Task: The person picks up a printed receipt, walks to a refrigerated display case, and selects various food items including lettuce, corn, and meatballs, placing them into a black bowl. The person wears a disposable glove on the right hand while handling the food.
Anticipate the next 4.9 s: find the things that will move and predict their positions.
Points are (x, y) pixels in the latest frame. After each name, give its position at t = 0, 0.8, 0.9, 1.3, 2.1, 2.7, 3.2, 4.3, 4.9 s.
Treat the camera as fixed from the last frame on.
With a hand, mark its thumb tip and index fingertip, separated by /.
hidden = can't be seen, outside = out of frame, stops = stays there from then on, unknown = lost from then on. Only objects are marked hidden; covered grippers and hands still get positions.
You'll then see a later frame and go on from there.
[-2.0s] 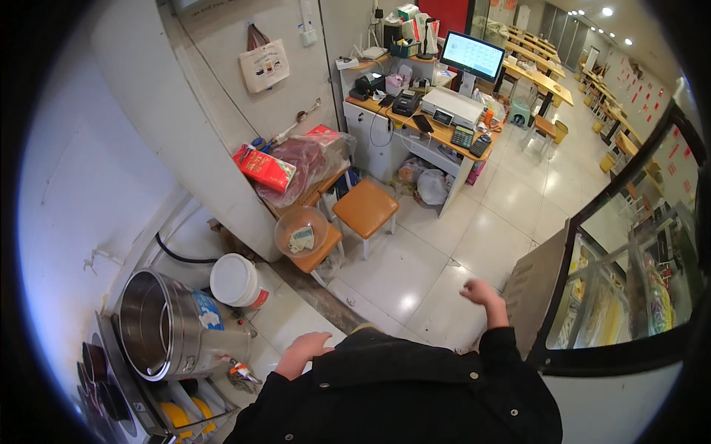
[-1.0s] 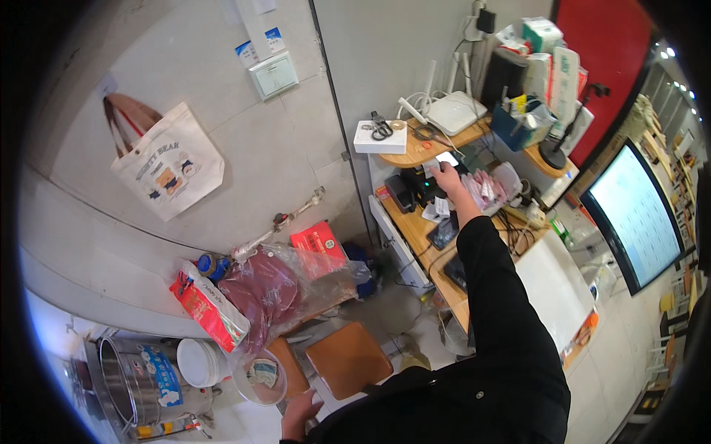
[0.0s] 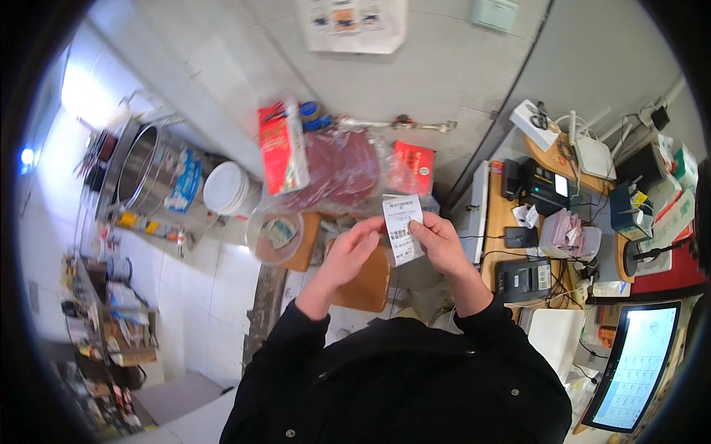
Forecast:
white printed receipt: (403, 228) (154, 377) (149, 374) (122, 352) (113, 373) (118, 390) (122, 394) (122, 394) (117, 384)
left hand: (374, 240)/(384, 225) (146, 348)/(145, 329) (139, 349)/(138, 331) (107, 347)/(102, 331) (101, 383)/(93, 366) (109, 400)/(99, 383) (114, 403)/(103, 386) (117, 401)/(105, 380) (115, 391)/(103, 370)
right hand: (411, 223)/(399, 219) (198, 363)/(189, 355) (189, 365)/(180, 356) (144, 350)/(137, 344) (130, 366)/(127, 365) (135, 381)/(131, 380) (138, 384)/(136, 385) (136, 385)/(138, 386) (134, 374)/(136, 376)

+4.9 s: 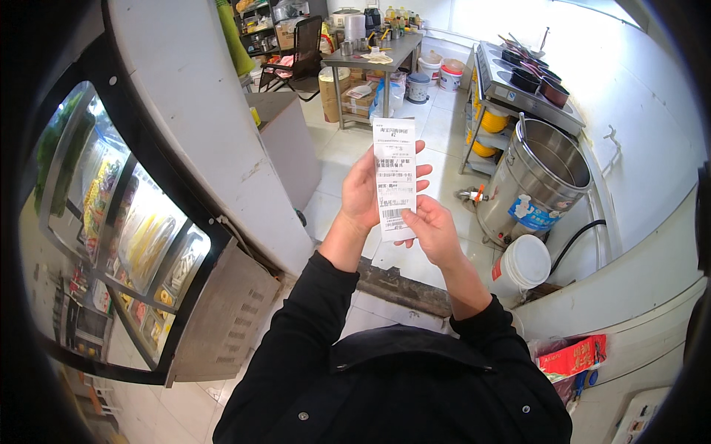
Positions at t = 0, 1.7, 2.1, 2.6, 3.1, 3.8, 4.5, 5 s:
white printed receipt: (396, 179) (402, 57) (411, 38) (405, 32) (396, 27) (404, 24) (414, 25) (414, 25)
left hand: (370, 152)/(402, 132) (403, 58)/(402, 49) (404, 31)/(411, 33) (396, 26)/(407, 28) (388, 22)/(398, 24) (395, 19)/(407, 19) (405, 19)/(417, 21) (406, 19)/(417, 22)
right hand: (405, 211)/(397, 206) (431, 112)/(430, 113) (437, 83)/(435, 83) (412, 44)/(407, 36) (398, 38)/(393, 30) (408, 36)/(405, 28) (418, 36)/(416, 28) (418, 34)/(414, 26)

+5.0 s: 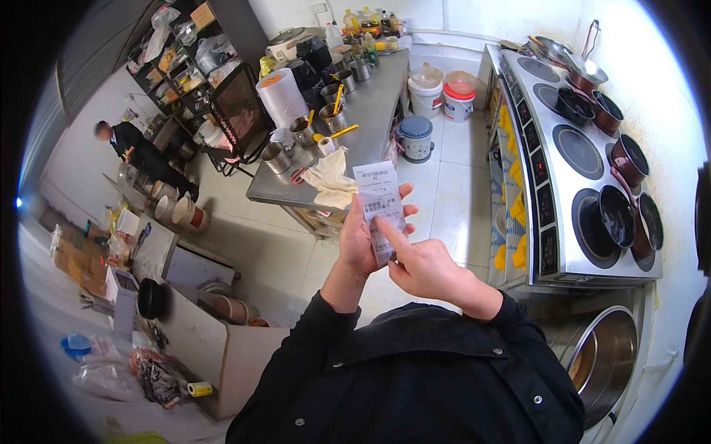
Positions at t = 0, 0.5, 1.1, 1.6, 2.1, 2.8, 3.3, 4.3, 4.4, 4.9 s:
white printed receipt: (380, 211) (403, 202) (463, 175) (430, 182) (476, 138) (552, 178) (542, 299) outside outside outside
black bowl: (613, 216) (613, 216) (613, 216) (613, 216) (615, 212) (592, 226) (498, 385) outside outside outside
left hand: (350, 192)/(390, 175) (375, 179)/(415, 166) (441, 150)/(471, 147) (433, 167)/(439, 164) (480, 132)/(484, 135) (557, 176)/(561, 187) (554, 298)/(548, 316) outside outside outside
right hand: (396, 263)/(382, 220) (423, 267)/(420, 222) (501, 256)/(501, 247) (573, 213)/(575, 216) (600, 217)/(602, 218) (558, 240)/(564, 240) (475, 352)/(468, 361) outside outside outside

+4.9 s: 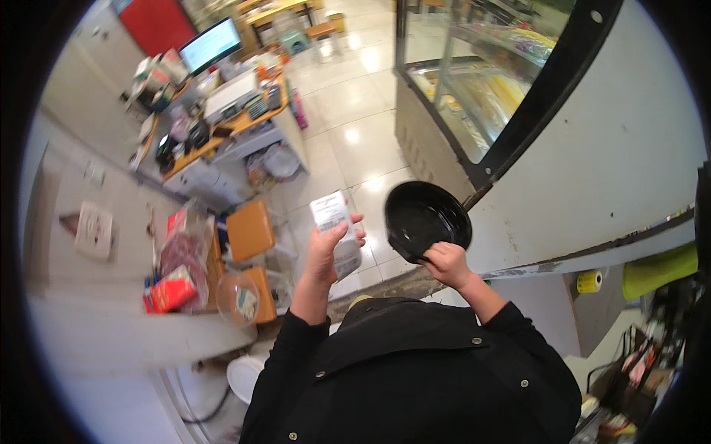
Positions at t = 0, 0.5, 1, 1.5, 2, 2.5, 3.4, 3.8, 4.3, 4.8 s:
white printed receipt: (336, 233) (373, 179) (408, 240) (499, 327) (542, 312) (577, 286) (627, 308) (629, 312) (631, 304) (622, 324)
black bowl: (428, 222) (428, 183) (446, 269) (543, 373) (603, 329) (612, 335) stops
left hand: (340, 221)/(346, 207) (385, 183)/(382, 178) (417, 252)/(417, 249) (507, 335)/(502, 332) (553, 309)/(549, 314) (583, 295)/(580, 288) (631, 312)/(631, 307) (630, 322)/(630, 317) (631, 313)/(631, 308) (621, 328)/(623, 326)
right hand: (425, 263)/(430, 260) (395, 218)/(399, 219) (404, 283)/(407, 282) (497, 376)/(497, 377) (570, 342)/(573, 340) (595, 253)/(597, 253) (636, 327)/(635, 325) (634, 326)/(632, 332) (635, 336)/(636, 336) (596, 319)/(599, 310)

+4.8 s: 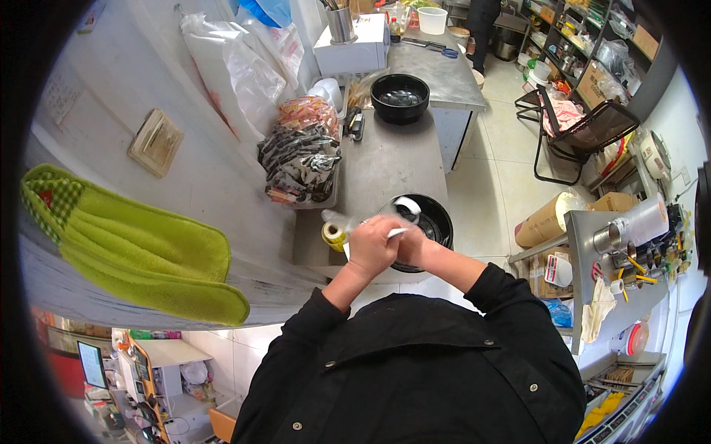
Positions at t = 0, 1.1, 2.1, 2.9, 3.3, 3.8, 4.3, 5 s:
white printed receipt: (391, 229) (372, 247) (196, 412) (124, 341) (104, 291) (114, 239) (125, 195) (163, 168)
black bowl: (422, 231) (422, 231) (193, 375) (127, 312) (111, 271) (113, 228) (124, 190) (160, 166)
left hand: (396, 232)/(396, 227) (382, 272)/(378, 266) (186, 413)/(187, 399) (119, 345)/(119, 332) (101, 290)/(104, 282) (115, 238)/(117, 232) (126, 197)/(127, 195) (163, 170)/(166, 168)
right hand: (384, 243)/(377, 233) (408, 278)/(412, 266) (221, 386)/(217, 384) (140, 317)/(139, 313) (121, 281)/(119, 278) (119, 243)/(120, 241) (126, 207)/(126, 207) (160, 180)/(160, 180)

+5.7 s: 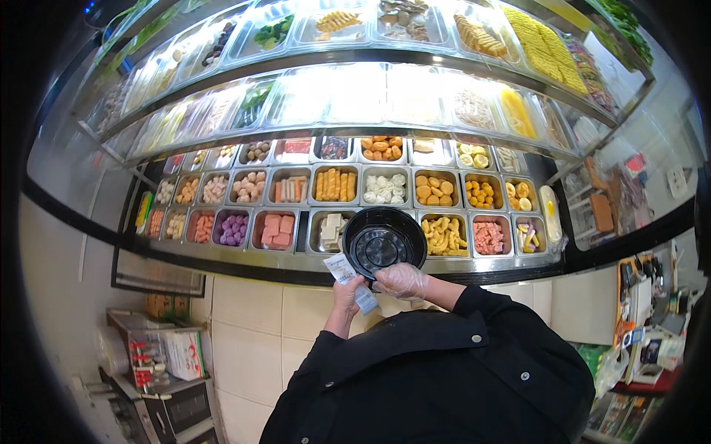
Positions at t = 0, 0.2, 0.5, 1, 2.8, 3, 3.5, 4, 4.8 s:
white printed receipt: (350, 281) (350, 272) (354, 267) (368, 265) (416, 262) (424, 265) (430, 255) (463, 238) (439, 218)
black bowl: (383, 242) (386, 238) (387, 233) (394, 223) (501, 233) stops
left hand: (363, 276)/(357, 269) (365, 270)/(360, 265) (369, 264)/(365, 258) (384, 264)/(378, 257) (384, 235)/(426, 236) (399, 247)/(434, 248) (407, 267)/(408, 262) (446, 251)/(453, 237) (443, 233)/(440, 224)
right hand: (377, 287)/(384, 280) (377, 280)/(386, 275) (385, 268)/(389, 265) (380, 265)/(378, 253) (447, 251)/(431, 245) (433, 234)/(422, 230) (443, 231)/(432, 222) (477, 218)/(469, 209) (581, 109)/(590, 98)

